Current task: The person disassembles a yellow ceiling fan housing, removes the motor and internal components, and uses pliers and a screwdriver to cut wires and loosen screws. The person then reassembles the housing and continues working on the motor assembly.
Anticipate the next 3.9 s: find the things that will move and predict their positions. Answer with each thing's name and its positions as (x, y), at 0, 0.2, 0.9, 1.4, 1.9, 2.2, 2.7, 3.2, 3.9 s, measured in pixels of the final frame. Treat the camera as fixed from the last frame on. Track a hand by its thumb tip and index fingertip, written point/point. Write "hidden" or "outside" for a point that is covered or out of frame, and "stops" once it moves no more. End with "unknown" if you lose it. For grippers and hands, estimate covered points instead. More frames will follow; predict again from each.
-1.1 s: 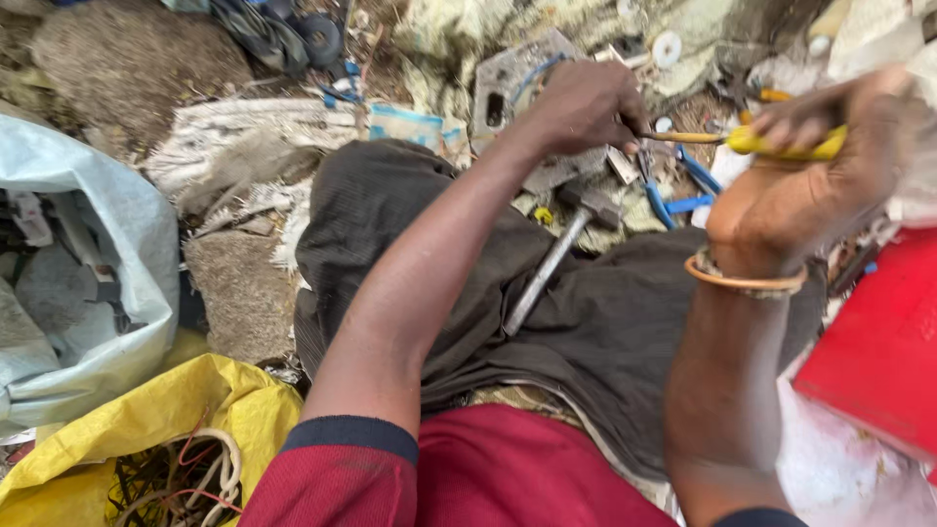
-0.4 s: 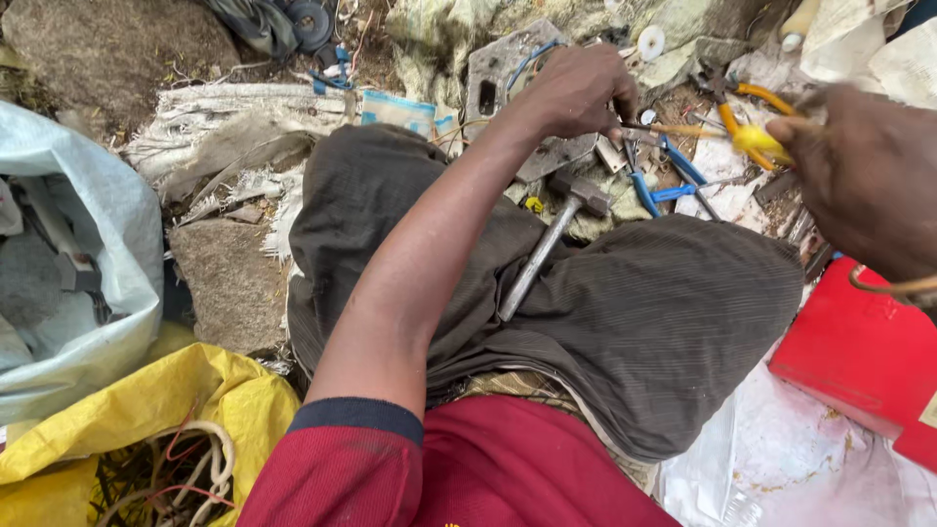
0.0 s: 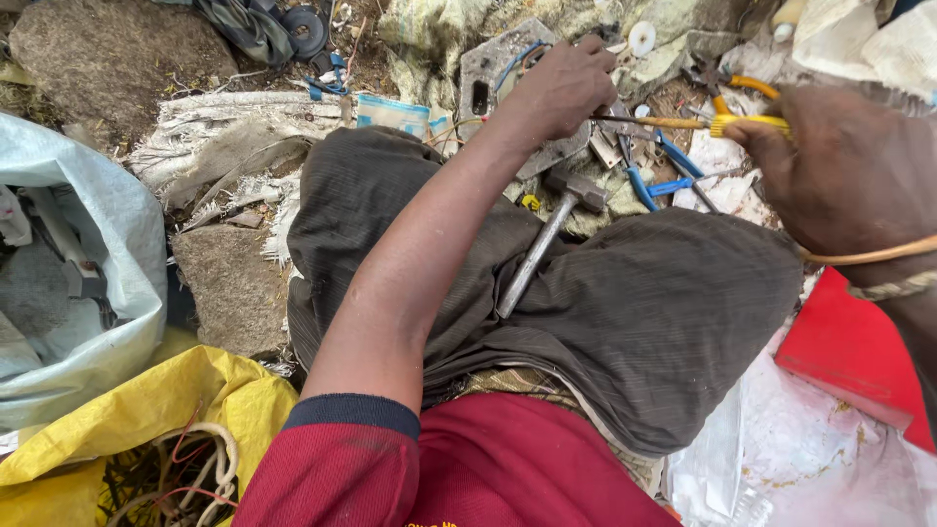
yellow-handled screwdriver: (720, 126) (714, 119) (740, 98) (719, 119) (745, 196) (729, 191) (731, 188) (694, 208) (758, 202)
left hand: (590, 99)/(595, 107) (585, 90)/(600, 99) (620, 129)/(615, 113) (581, 110)/(578, 110) (585, 119)/(571, 112) (600, 116)/(594, 108) (346, 166)/(345, 145) (515, 169)/(542, 68) (542, 155)/(520, 47)
right hand: (741, 143)/(773, 126) (731, 147)/(736, 138) (723, 97)/(784, 56) (667, 110)/(692, 87) (709, 187)/(743, 176) (695, 185)/(728, 176) (708, 176)/(732, 172) (765, 192)/(753, 184) (878, 234)/(790, 232)

